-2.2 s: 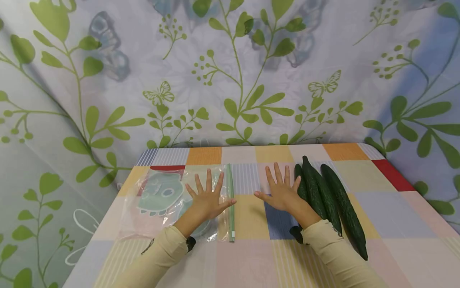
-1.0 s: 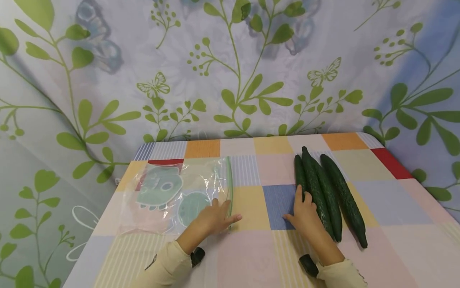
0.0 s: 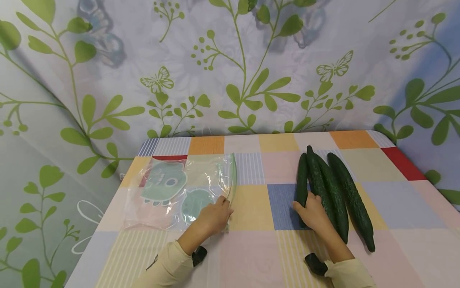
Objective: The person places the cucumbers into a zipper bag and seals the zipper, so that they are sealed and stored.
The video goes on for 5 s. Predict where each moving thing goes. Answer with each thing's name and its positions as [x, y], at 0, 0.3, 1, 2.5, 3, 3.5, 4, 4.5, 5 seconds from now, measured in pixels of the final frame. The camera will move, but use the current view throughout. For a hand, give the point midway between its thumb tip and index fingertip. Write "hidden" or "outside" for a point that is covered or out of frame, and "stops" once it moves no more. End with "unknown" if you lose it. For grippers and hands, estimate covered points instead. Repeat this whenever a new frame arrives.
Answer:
short slim green cucumber: [302, 186] [303, 185] [266, 190] [244, 188] [244, 188] [240, 183] [224, 178] [206, 170] [197, 168]
right hand: [304, 197] [309, 194] [288, 199] [268, 193] [272, 192] [270, 187] [252, 182] [234, 177] [223, 171]

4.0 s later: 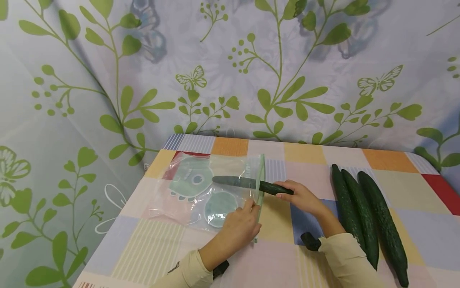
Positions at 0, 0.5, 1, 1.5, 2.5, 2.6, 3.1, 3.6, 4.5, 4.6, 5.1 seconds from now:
short slim green cucumber: [253, 184] [235, 173] [225, 170] [218, 166] [212, 170] [213, 170] [215, 172] [218, 171] stops
right hand: [278, 190] [259, 183] [249, 176] [242, 171] [238, 174] [238, 175] [246, 176] [261, 188] [293, 200] [299, 201] [326, 204]

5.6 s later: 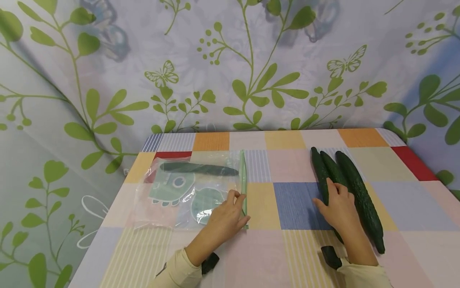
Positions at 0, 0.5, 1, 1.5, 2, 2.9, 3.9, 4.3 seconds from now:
long green cucumber: [326, 188] [325, 186] [316, 189] [318, 189] [298, 183] [285, 188] [267, 192] [254, 187]
right hand: [326, 190] [329, 195] [324, 200] [327, 197] [313, 195] [306, 199] [293, 202] [282, 196]

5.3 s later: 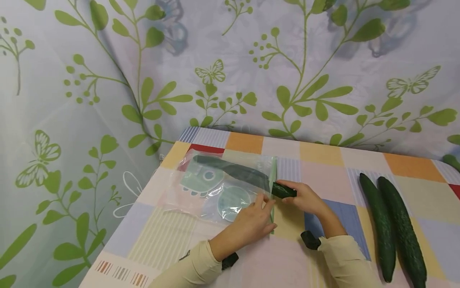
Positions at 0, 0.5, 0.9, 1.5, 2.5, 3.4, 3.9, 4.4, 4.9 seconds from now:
long green cucumber: [257, 179] [237, 175] [230, 173] [222, 174] [222, 174] [231, 175] stops
right hand: [283, 191] [262, 185] [252, 180] [241, 179] [244, 181] [278, 189] [308, 197] [362, 206] [387, 220]

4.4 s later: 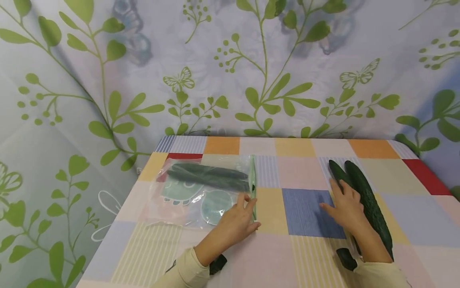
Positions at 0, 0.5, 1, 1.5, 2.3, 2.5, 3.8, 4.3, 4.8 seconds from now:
long curved green cucumber: [345, 184] [345, 184] [345, 184] [345, 184] [351, 199] [351, 198] [346, 190] [338, 188] [324, 187]
right hand: [329, 192] [351, 202] [353, 206] [355, 210] [359, 214] [360, 213] [366, 206] [355, 205] [342, 206]

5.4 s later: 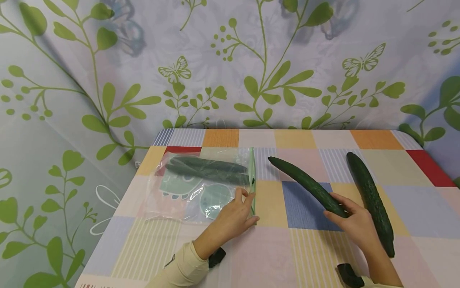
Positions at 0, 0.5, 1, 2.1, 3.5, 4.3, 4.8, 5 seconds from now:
long curved green cucumber: [310, 183] [305, 185] [302, 187] [295, 188] [275, 186] [265, 183] [260, 183] [257, 182]
right hand: [332, 203] [327, 204] [323, 205] [318, 204] [300, 201] [290, 198] [286, 198] [284, 198]

